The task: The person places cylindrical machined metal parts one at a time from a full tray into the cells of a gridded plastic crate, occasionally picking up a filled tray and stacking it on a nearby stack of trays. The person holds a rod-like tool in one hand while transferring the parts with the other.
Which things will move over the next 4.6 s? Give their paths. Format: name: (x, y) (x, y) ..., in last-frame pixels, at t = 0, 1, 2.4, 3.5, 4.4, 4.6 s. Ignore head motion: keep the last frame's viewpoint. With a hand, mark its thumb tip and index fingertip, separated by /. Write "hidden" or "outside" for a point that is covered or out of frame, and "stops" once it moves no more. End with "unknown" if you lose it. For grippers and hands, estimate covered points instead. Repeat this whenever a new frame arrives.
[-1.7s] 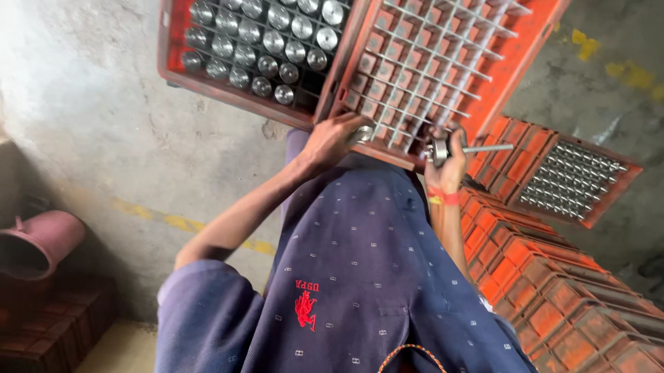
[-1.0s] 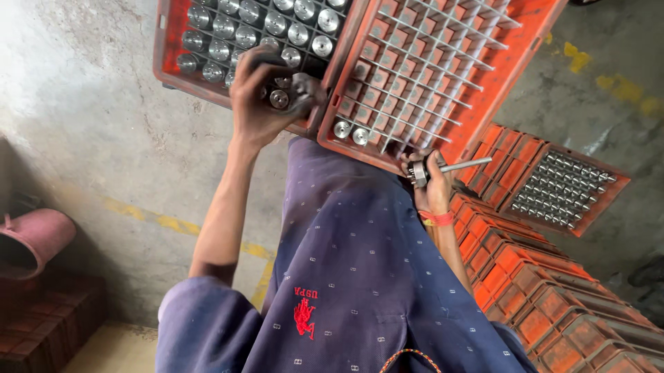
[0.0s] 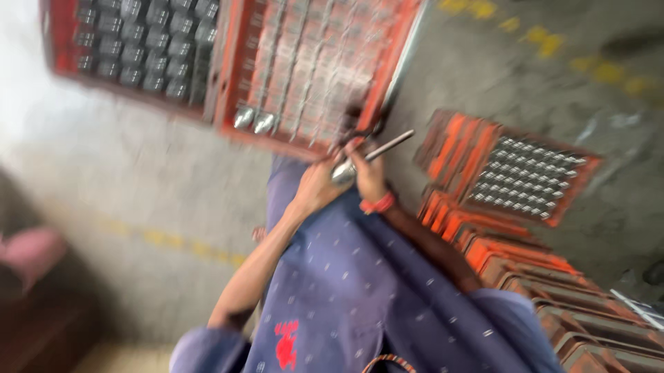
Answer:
metal gauge tool with rod handle: (371, 155) (426, 140) (387, 138) (351, 135) (397, 134) (404, 135)
machined metal cylinder: (343, 172) (288, 121) (281, 127) stops
machined metal cylinder: hidden hidden hidden (263, 117) (315, 145) (313, 142)
left hand: (350, 182)/(343, 160) (295, 111)/(294, 107) (252, 95)/(240, 74) (289, 119)/(279, 113) (327, 155)/(319, 134) (314, 150)/(322, 140)
right hand: (348, 144)/(349, 142) (416, 123)/(416, 116) (378, 125)/(365, 124) (340, 117)/(334, 112) (385, 117)/(387, 107) (394, 118)/(394, 110)

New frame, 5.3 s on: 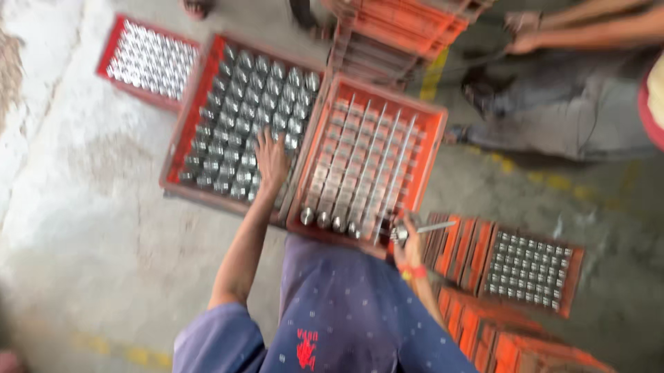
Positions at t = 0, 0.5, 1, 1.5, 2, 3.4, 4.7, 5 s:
metal gauge tool with rod handle: (417, 230) (415, 231) (410, 221) (409, 225) (398, 240) (405, 250) (432, 245) (430, 254)
machined metal cylinder: hidden (282, 162) (348, 230) (355, 236) (371, 249) (369, 241) stops
machined metal cylinder: hidden hidden hidden hidden hidden (293, 133) (378, 247) (384, 246)
left hand: (297, 146)/(283, 125) (307, 173)/(305, 164) (354, 237)/(352, 224) (361, 245)/(360, 231) (377, 260)/(371, 243) (299, 137)/(288, 115) (361, 260)/(373, 241) (349, 244)/(350, 235)
right hand: (406, 213)/(406, 206) (403, 217)/(401, 209) (396, 211)/(394, 205) (394, 214)/(393, 208) (381, 225)/(380, 222) (402, 234)/(390, 236) (424, 224)/(424, 219) (432, 236)/(422, 232)

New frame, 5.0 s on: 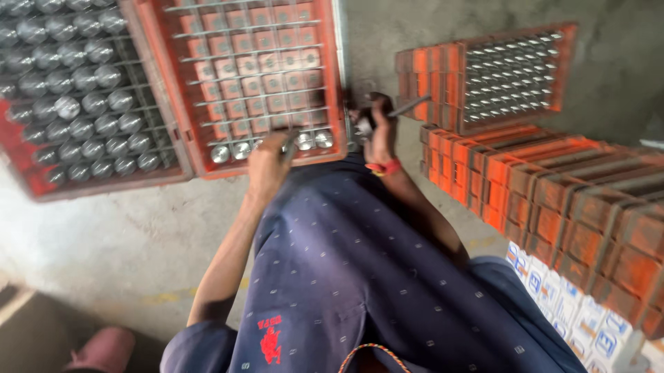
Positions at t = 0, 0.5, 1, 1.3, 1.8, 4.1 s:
metal gauge tool with rod handle: (384, 117) (349, 60) (391, 64) (352, 119) (336, 126) (346, 133)
machined metal cylinder: hidden hidden hidden hidden (130, 103) (211, 132)
left hand: (292, 147)/(289, 136) (78, 133)/(37, 130) (115, 61)/(90, 50) (139, 20)/(109, 1) (179, 97)/(174, 93) unknown
right hand: (380, 95)/(368, 94) (325, 55)/(345, 10) (388, 26)/(377, 19) (337, 94)/(314, 105) (318, 115)/(314, 113) (328, 114)/(326, 105)

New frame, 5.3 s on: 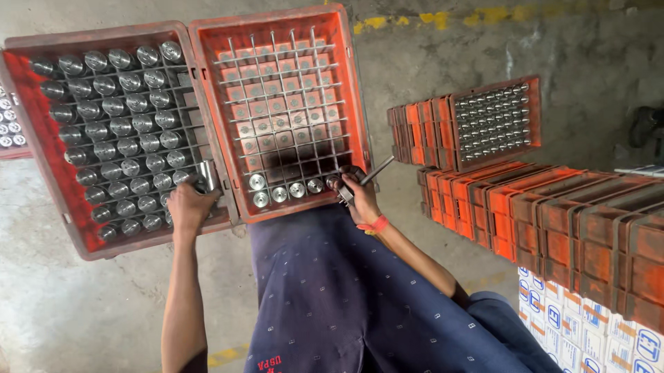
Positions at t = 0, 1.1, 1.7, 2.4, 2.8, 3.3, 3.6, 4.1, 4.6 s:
metal gauge tool with rod handle: (361, 183) (343, 179) (384, 148) (372, 98) (388, 95) (410, 193) (388, 218) (374, 179) (362, 179)
red tray full of metal cylinders: (119, 140) (119, 140) (119, 140) (147, 162) (149, 159) (150, 200) stops
orange gridded plastic crate: (282, 112) (282, 112) (282, 112) (294, 110) (299, 101) (294, 120) stops
machined metal cylinder: (207, 176) (320, 205) (266, 182) (276, 175) stops
machined metal cylinder: hidden hidden hidden hidden hidden hidden hidden (240, 158) (341, 203)
left hand: (218, 190)/(202, 176) (333, 213)/(324, 197) (273, 194)/(269, 176) (78, 197)/(73, 208) (104, 206)/(68, 205) unknown
right hand: (342, 171)/(340, 165) (317, 173)/(315, 168) (371, 133)/(367, 130) (351, 101)/(360, 70) (377, 93)/(386, 70) (418, 167)/(412, 170) (380, 206)/(371, 216) (363, 167)/(350, 166) (343, 169)/(328, 173)

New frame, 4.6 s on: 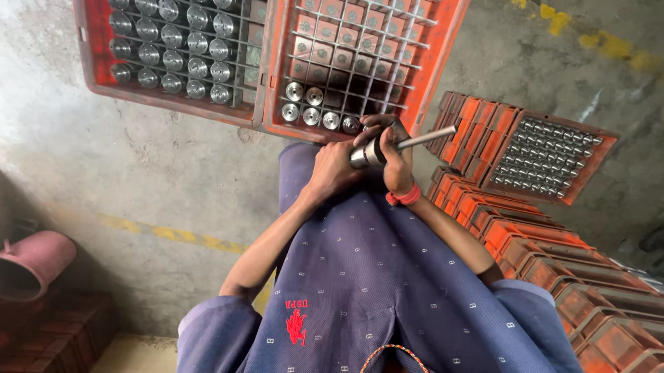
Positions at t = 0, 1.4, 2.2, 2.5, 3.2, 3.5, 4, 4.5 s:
metal gauge tool with rod handle: (399, 145) (394, 131) (398, 133) (409, 148) (437, 150) (427, 149) (397, 138) (390, 142)
machined metal cylinder: (362, 157) (333, 99) stops
machined metal cylinder: hidden (227, 72) (355, 149) (376, 156) (343, 107) stops
machined metal cylinder: hidden hidden hidden hidden hidden (223, 93) (218, 95) (306, 123)
left hand: (366, 167)/(361, 149) (241, 78)/(216, 66) (357, 156)/(355, 138) (378, 162)/(377, 140) (338, 123)/(344, 111) (243, 103)/(232, 84) (232, 107)/(208, 86) (313, 126)/(311, 115)
right hand: (386, 125)/(369, 121) (392, 109)/(384, 106) (390, 112)/(382, 107) (397, 126)/(392, 118) (438, 129)/(431, 123) (430, 127)/(421, 121) (395, 117)/(388, 116) (385, 122)/(377, 117)

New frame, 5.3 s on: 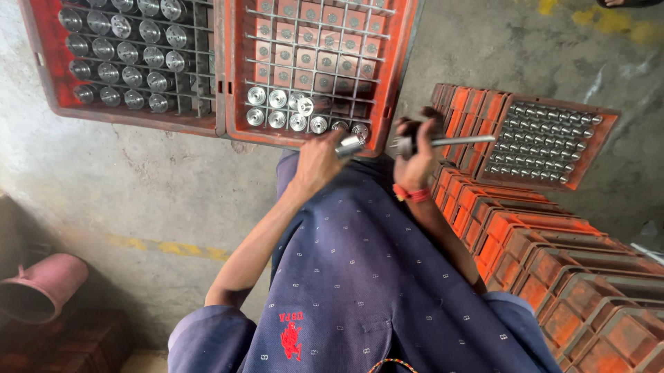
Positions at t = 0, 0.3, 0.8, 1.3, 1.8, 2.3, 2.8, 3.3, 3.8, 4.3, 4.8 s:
metal gauge tool with rod handle: (431, 143) (438, 147) (412, 149) (380, 139) (370, 132) (396, 141) (408, 133) (423, 141) (404, 142) (380, 125) (375, 129)
machined metal cylinder: (349, 145) (335, 112) (344, 106) stops
machined metal cylinder: hidden hidden (192, 93) (175, 66) (303, 134) (354, 153) (365, 151) (365, 111) (365, 111) hidden hidden
left hand: (352, 156)/(343, 134) (336, 130)/(340, 109) (204, 88)/(195, 76) (198, 78)/(170, 51) (313, 139)/(308, 121) (353, 164)/(355, 143) (370, 165)/(364, 141) (327, 122)/(317, 108) (266, 102)/(281, 110) (193, 64)/(159, 43) (219, 93)/(201, 83)
right hand: (430, 121)/(419, 113) (443, 125)/(433, 121) (414, 125)/(403, 120) (378, 116)/(371, 112) (366, 110)/(357, 107) (391, 118)/(379, 116) (406, 113)/(395, 108) (425, 121)/(414, 114) (406, 122)/(395, 113) (380, 104)/(369, 100) (371, 110)/(362, 107)

